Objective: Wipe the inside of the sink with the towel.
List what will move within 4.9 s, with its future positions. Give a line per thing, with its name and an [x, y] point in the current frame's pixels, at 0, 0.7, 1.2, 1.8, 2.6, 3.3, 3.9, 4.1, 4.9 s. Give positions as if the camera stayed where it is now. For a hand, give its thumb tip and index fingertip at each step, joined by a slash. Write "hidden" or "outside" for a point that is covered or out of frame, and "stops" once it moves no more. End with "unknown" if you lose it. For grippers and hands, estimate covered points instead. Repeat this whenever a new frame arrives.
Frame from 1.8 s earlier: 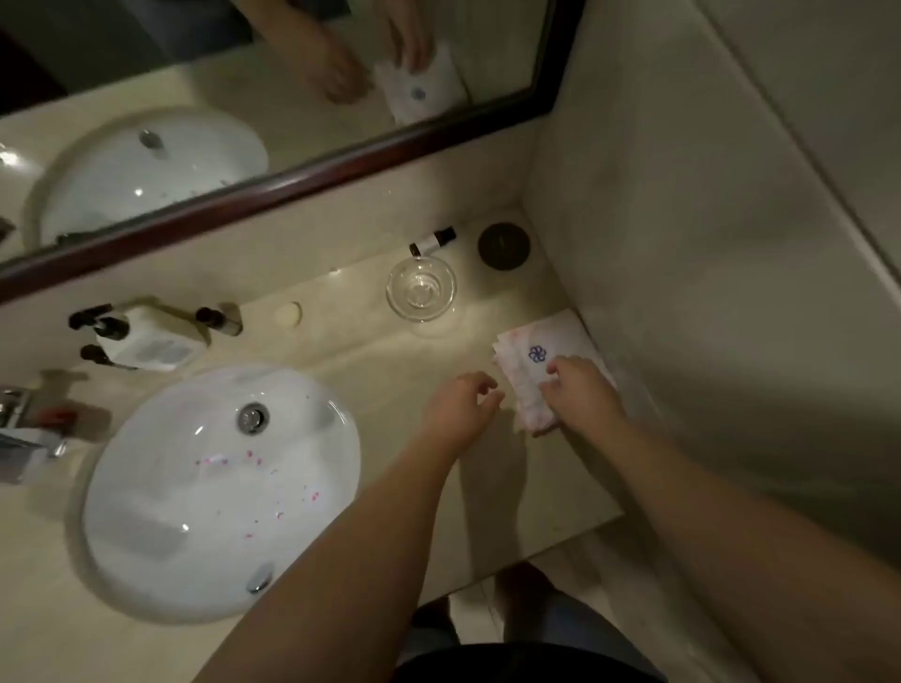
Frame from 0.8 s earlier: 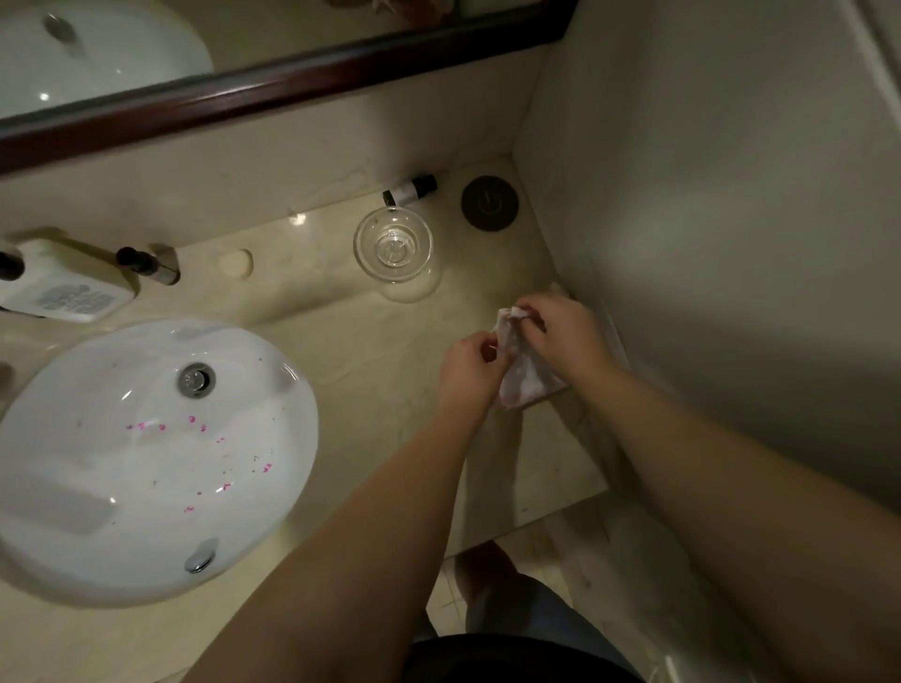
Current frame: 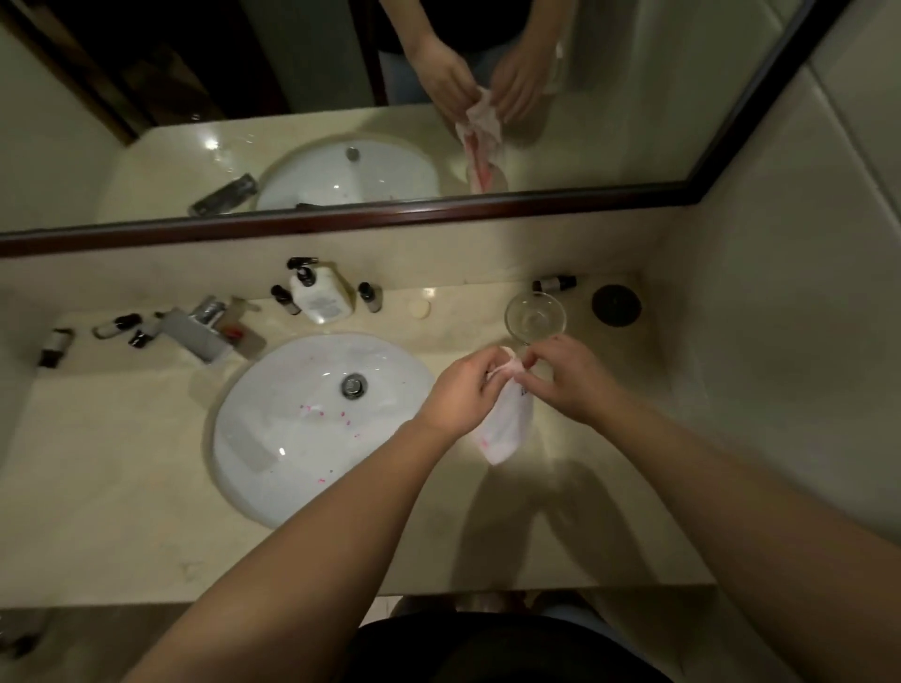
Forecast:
white and pink towel: [505, 411] [362, 384] [262, 380] [257, 419] [249, 427] [231, 458] [307, 435] [316, 466] [359, 461]
left hand: [508, 366]/[505, 368] [355, 339]/[353, 333] [258, 363]/[270, 338] [243, 397]/[248, 397] [237, 398]/[227, 401] [213, 454]/[215, 450] [284, 423]/[283, 429] [299, 450]/[292, 458] [352, 462]/[343, 457]
right hand: [516, 374]/[523, 369] [353, 394]/[372, 358] [266, 362]/[265, 324] [285, 393]/[286, 390] [296, 410]/[303, 405] [266, 423]/[275, 432] [332, 425]/[340, 430] [342, 460]/[356, 473] [368, 468]/[393, 450]

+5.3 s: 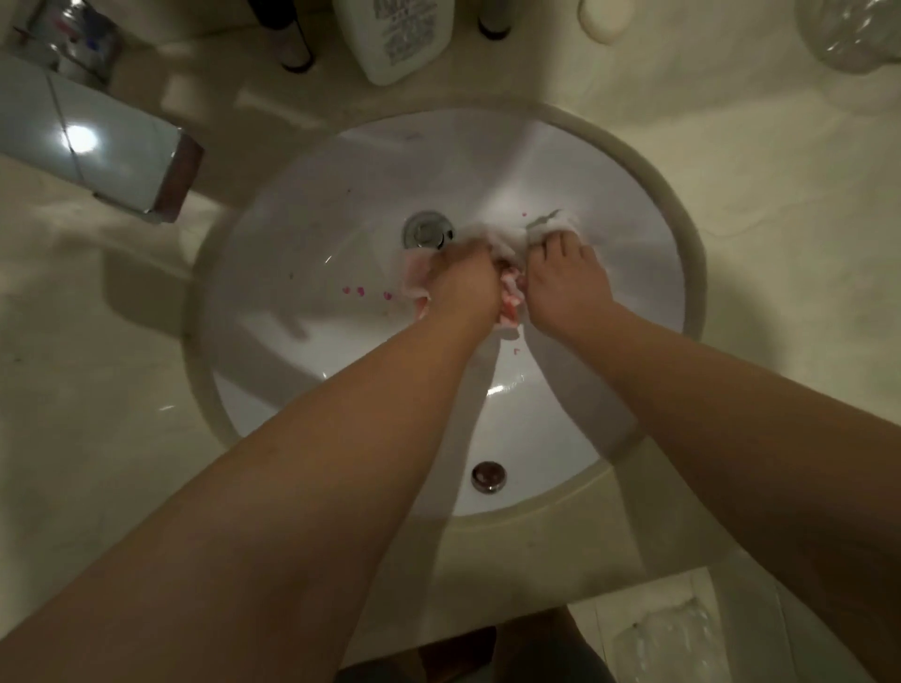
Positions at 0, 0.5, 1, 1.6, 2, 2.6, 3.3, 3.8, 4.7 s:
white and pink towel: [508, 275] [502, 305] [468, 405] [501, 299] [501, 281] [447, 403] [417, 324] [431, 365] [438, 281]
left hand: [491, 259]/[491, 275] [492, 304]/[484, 278] [457, 413]/[446, 389] [487, 329]/[486, 284] [490, 305]/[482, 267] [441, 446]/[435, 383] [403, 350]/[392, 297] [415, 384]/[400, 351] [431, 305]/[413, 255]
right hand: [538, 290]/[552, 283] [516, 330]/[532, 290] [486, 415]/[495, 388] [532, 322]/[536, 310] [519, 272]/[524, 264] [453, 412]/[465, 395] [424, 321]/[433, 297] [457, 379]/[465, 353] [457, 296]/[440, 245]

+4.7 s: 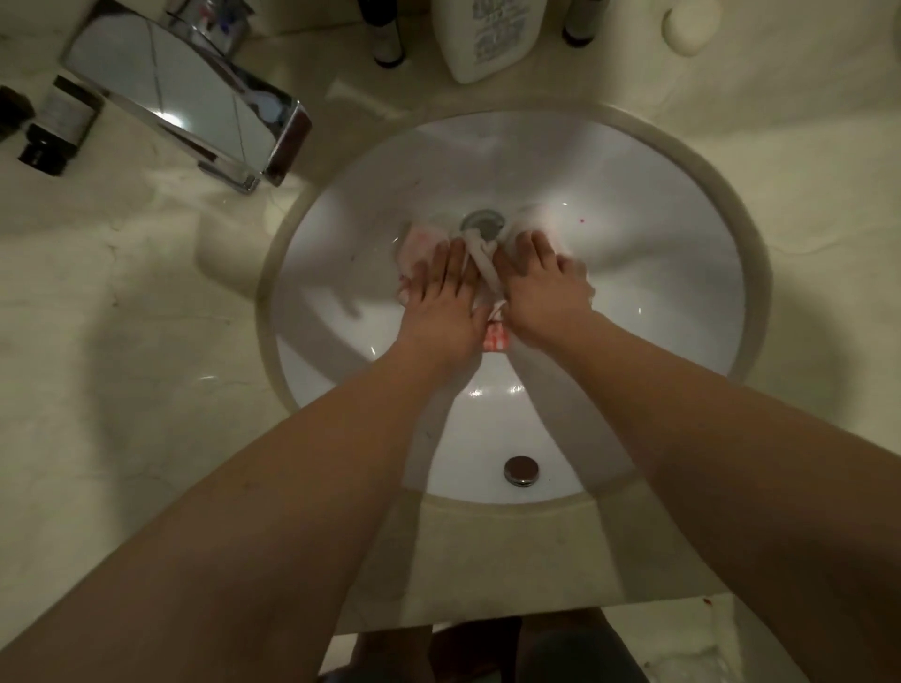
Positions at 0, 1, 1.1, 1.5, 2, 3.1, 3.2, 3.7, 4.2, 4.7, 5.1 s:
white and pink towel: [490, 277] [488, 271] [489, 272] [453, 286] [461, 281] [565, 230] [564, 235] [531, 341] [457, 311] [436, 273] [413, 357]
left hand: [480, 300]/[468, 250] [490, 299]/[474, 247] [486, 300]/[473, 249] [447, 311]/[444, 257] [463, 311]/[451, 247] [575, 270]/[554, 216] [573, 269]/[552, 217] [521, 375]/[513, 318] [456, 331]/[440, 279] [442, 301]/[422, 248] [413, 391]/[412, 331]
right hand: [506, 294]/[495, 243] [495, 301]/[499, 244] [497, 301]/[497, 242] [449, 322]/[455, 265] [457, 316]/[469, 259] [583, 283]/[590, 261] [578, 277]/[575, 234] [529, 379]/[545, 324] [460, 339]/[463, 289] [444, 302]/[442, 250] [412, 402]/[421, 353]

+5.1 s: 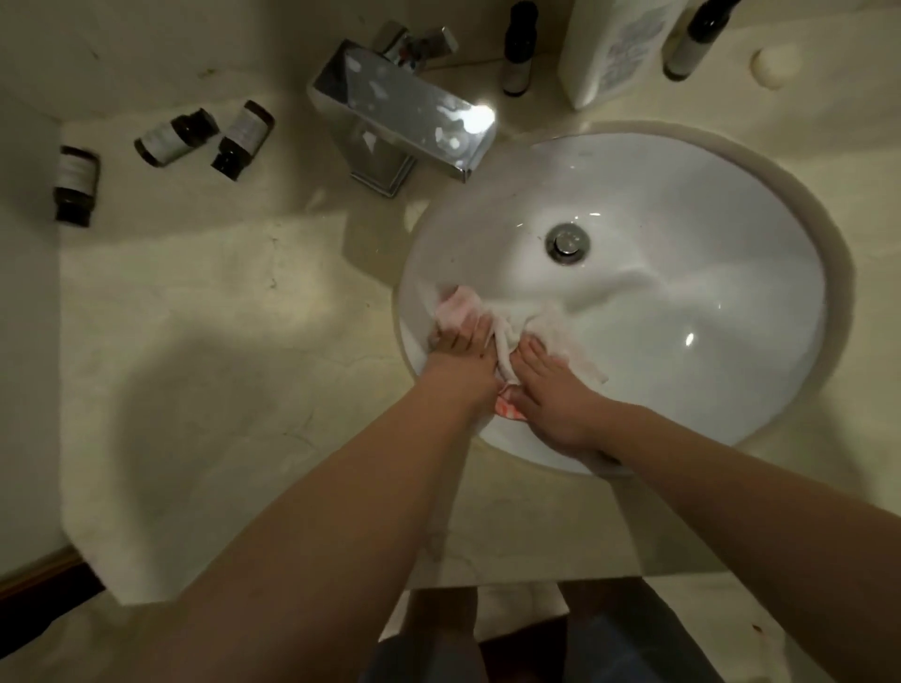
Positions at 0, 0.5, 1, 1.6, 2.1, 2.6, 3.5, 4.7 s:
white and pink towel: [505, 348] [522, 404] [476, 307] [532, 204] [481, 284] [507, 226] [545, 203] [556, 209]
left hand: [503, 379]/[502, 326] [522, 418]/[512, 376] [491, 327]/[468, 271] [515, 237]/[541, 177] [490, 324]/[479, 263] [501, 259]/[516, 203] [532, 246]/[526, 200] [539, 193]/[541, 197]
right hand: [508, 387]/[511, 345] [528, 440]/[518, 413] [481, 346]/[485, 300] [490, 243]/[545, 205] [485, 326]/[484, 287] [489, 277]/[507, 220] [549, 239]/[559, 190] [574, 171]/[566, 182]

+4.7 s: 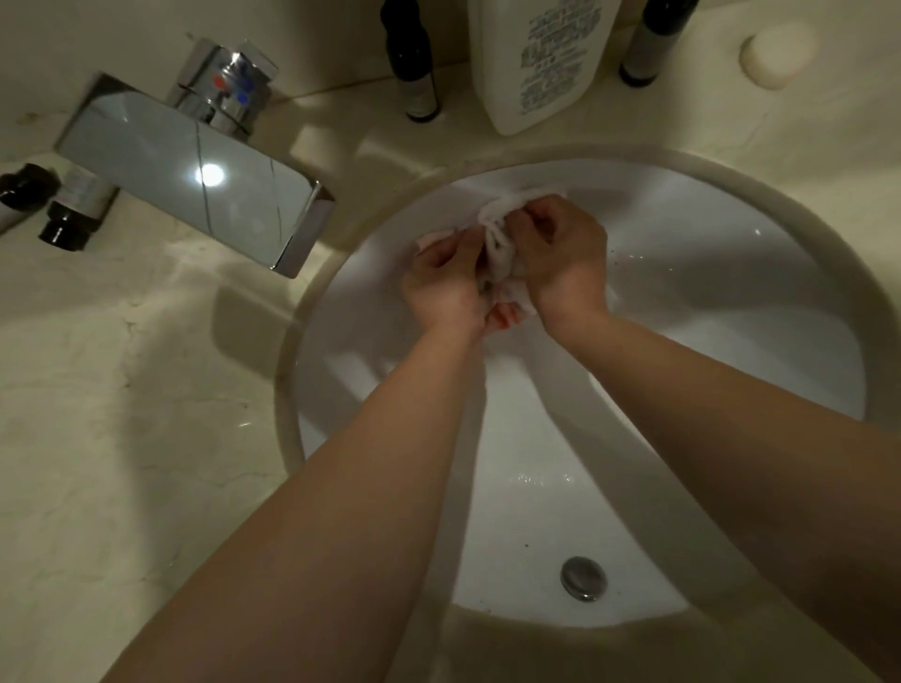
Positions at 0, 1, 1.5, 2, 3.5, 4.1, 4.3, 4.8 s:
white and pink towel: [500, 256] [526, 253] [467, 272] [613, 264] [529, 363] [527, 306] [531, 290] [524, 297]
left hand: [477, 237]/[481, 242] [502, 239]/[504, 237] [441, 263]/[437, 251] [615, 255]/[614, 244] [461, 363]/[474, 345] [504, 333]/[499, 279] [508, 318]/[510, 276] [507, 321]/[498, 289]
right hand: [517, 209]/[510, 221] [566, 201]/[555, 224] [499, 214]/[492, 228] [670, 250]/[653, 253] [608, 379]/[616, 367] [545, 335]/[556, 305] [549, 317]/[552, 279] [551, 299]/[546, 271]

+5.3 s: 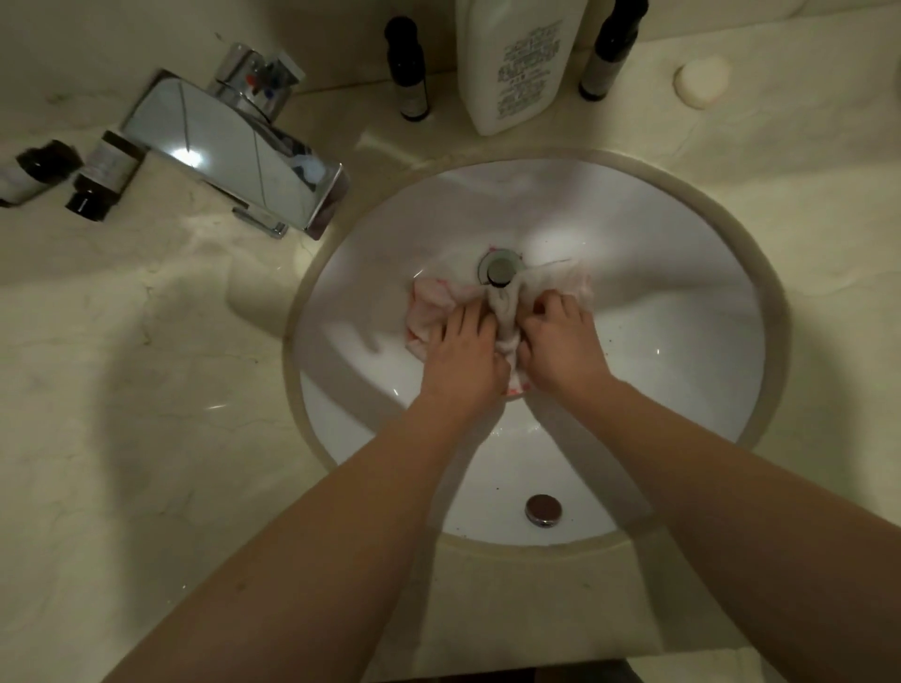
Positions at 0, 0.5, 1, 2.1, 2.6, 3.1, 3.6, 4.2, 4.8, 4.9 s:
white and pink towel: [505, 321] [503, 287] [505, 278] [495, 278] [490, 271] [493, 302] [471, 278] [471, 283] [477, 276] [486, 280]
left hand: [495, 357]/[489, 320] [474, 310]/[472, 261] [477, 297]/[476, 273] [489, 299]/[479, 243] [489, 293]/[477, 267] [479, 325]/[475, 304] [459, 300]/[456, 273] [455, 298]/[453, 262] [469, 307]/[462, 265] [476, 310]/[476, 270]
right hand: [522, 341]/[527, 329] [528, 305]/[531, 266] [528, 297]/[530, 266] [513, 282]/[505, 245] [512, 263]/[507, 247] [506, 347]/[502, 305] [492, 292]/[497, 263] [492, 341]/[481, 296] [516, 297]/[521, 288] [508, 309]/[522, 305]

